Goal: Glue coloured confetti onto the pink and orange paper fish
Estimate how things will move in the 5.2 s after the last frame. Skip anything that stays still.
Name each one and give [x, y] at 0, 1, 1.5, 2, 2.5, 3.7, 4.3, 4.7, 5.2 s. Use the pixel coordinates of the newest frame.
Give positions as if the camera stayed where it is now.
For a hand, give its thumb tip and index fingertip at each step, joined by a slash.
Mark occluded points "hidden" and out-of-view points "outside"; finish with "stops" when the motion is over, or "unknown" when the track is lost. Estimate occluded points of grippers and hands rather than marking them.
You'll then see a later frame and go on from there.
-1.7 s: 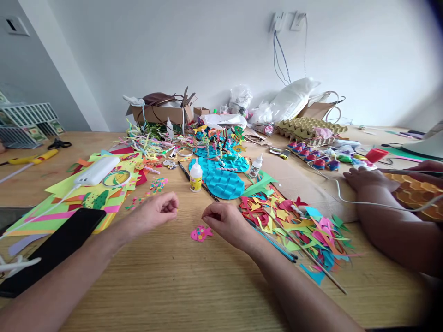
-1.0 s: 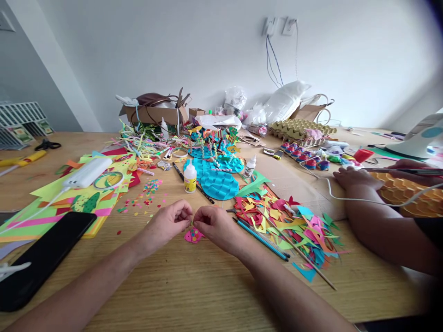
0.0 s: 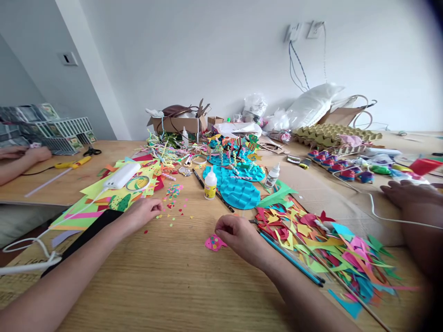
red confetti dot: hidden hidden hidden hidden hidden [195, 217] [213, 228] [215, 228] [218, 230]
left hand: [162, 210]/[162, 213] [160, 199]/[162, 204] [165, 205]/[169, 207] [169, 202]/[173, 205] [172, 203]/[173, 207] [197, 215]/[192, 219] [213, 227]/[207, 232] [215, 229]/[210, 234] [211, 232]/[210, 237]

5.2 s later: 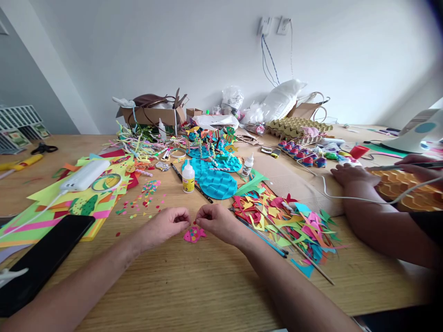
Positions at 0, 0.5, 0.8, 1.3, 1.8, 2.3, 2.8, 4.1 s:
left hand: [188, 225]/[187, 230] [183, 236]/[185, 241] [182, 235]/[186, 240] [183, 236]/[187, 240] [182, 235]/[187, 240] [182, 235]/[187, 241] [182, 235]/[187, 241] [183, 237]/[192, 242]

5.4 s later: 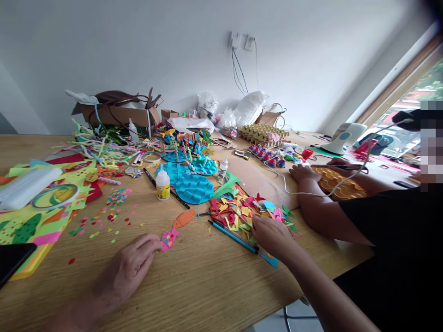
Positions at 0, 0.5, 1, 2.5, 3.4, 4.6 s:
wooden skewer: hidden [270, 233] [230, 241] [178, 202] [182, 202] [177, 212]
left hand: [150, 250]/[165, 250] [156, 244]/[166, 241] [206, 259]/[225, 241] [156, 254]/[171, 251] stops
right hand: [256, 228]/[255, 231] [248, 205]/[246, 201] [219, 219]/[212, 220] [170, 224]/[170, 229] [170, 223]/[172, 227] [172, 232]/[170, 236]

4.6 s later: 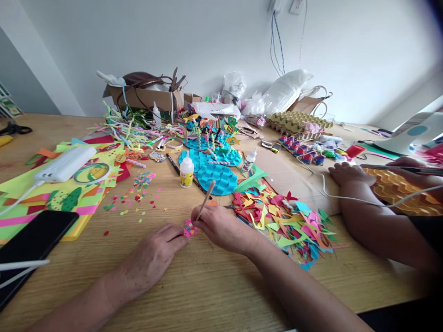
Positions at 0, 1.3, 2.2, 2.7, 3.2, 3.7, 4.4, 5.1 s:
wooden skewer: [204, 203] [215, 197] [218, 190] [211, 195] [208, 198] stops
right hand: [196, 222]/[194, 226] [198, 218]/[195, 222] [202, 210]/[199, 215] [198, 218]/[195, 221] [195, 221]/[194, 224] stops

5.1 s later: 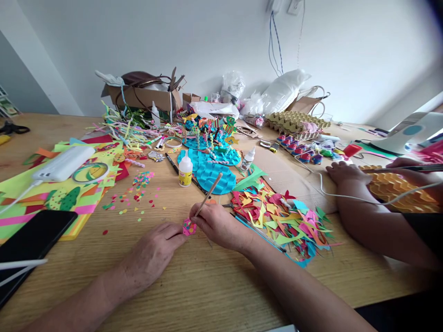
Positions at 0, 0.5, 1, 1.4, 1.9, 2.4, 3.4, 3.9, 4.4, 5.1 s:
wooden skewer: [206, 197] [206, 197] [208, 196] [209, 195] [206, 196] [208, 194] [206, 198] [203, 198] [202, 199] [216, 188]
right hand: [192, 220]/[190, 223] [192, 219]/[189, 221] [194, 216]/[191, 220] [195, 215]/[192, 218] [193, 216]/[190, 219] [194, 214]/[192, 217] [189, 218]/[187, 221] [190, 216]/[188, 219] [188, 217]/[186, 220] [196, 207]/[194, 212]

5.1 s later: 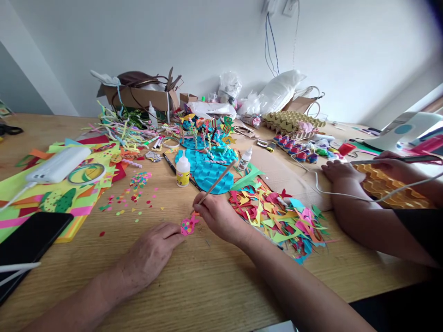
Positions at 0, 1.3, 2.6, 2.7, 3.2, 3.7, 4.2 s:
wooden skewer: [213, 187] [199, 193] [206, 194] [235, 180] [250, 245] [264, 237] [265, 220]
left hand: [173, 240]/[191, 238] [175, 239]/[191, 238] [174, 240]/[191, 239] [173, 240]/[191, 239] [170, 231]/[181, 230] [172, 234]/[188, 222] [175, 232]/[187, 219]
right hand: [193, 207]/[192, 212] [190, 218]/[190, 221] [195, 209]/[194, 215] [205, 195]/[201, 201] [258, 206]/[244, 207] [272, 209]/[256, 206] [201, 220]/[194, 216]

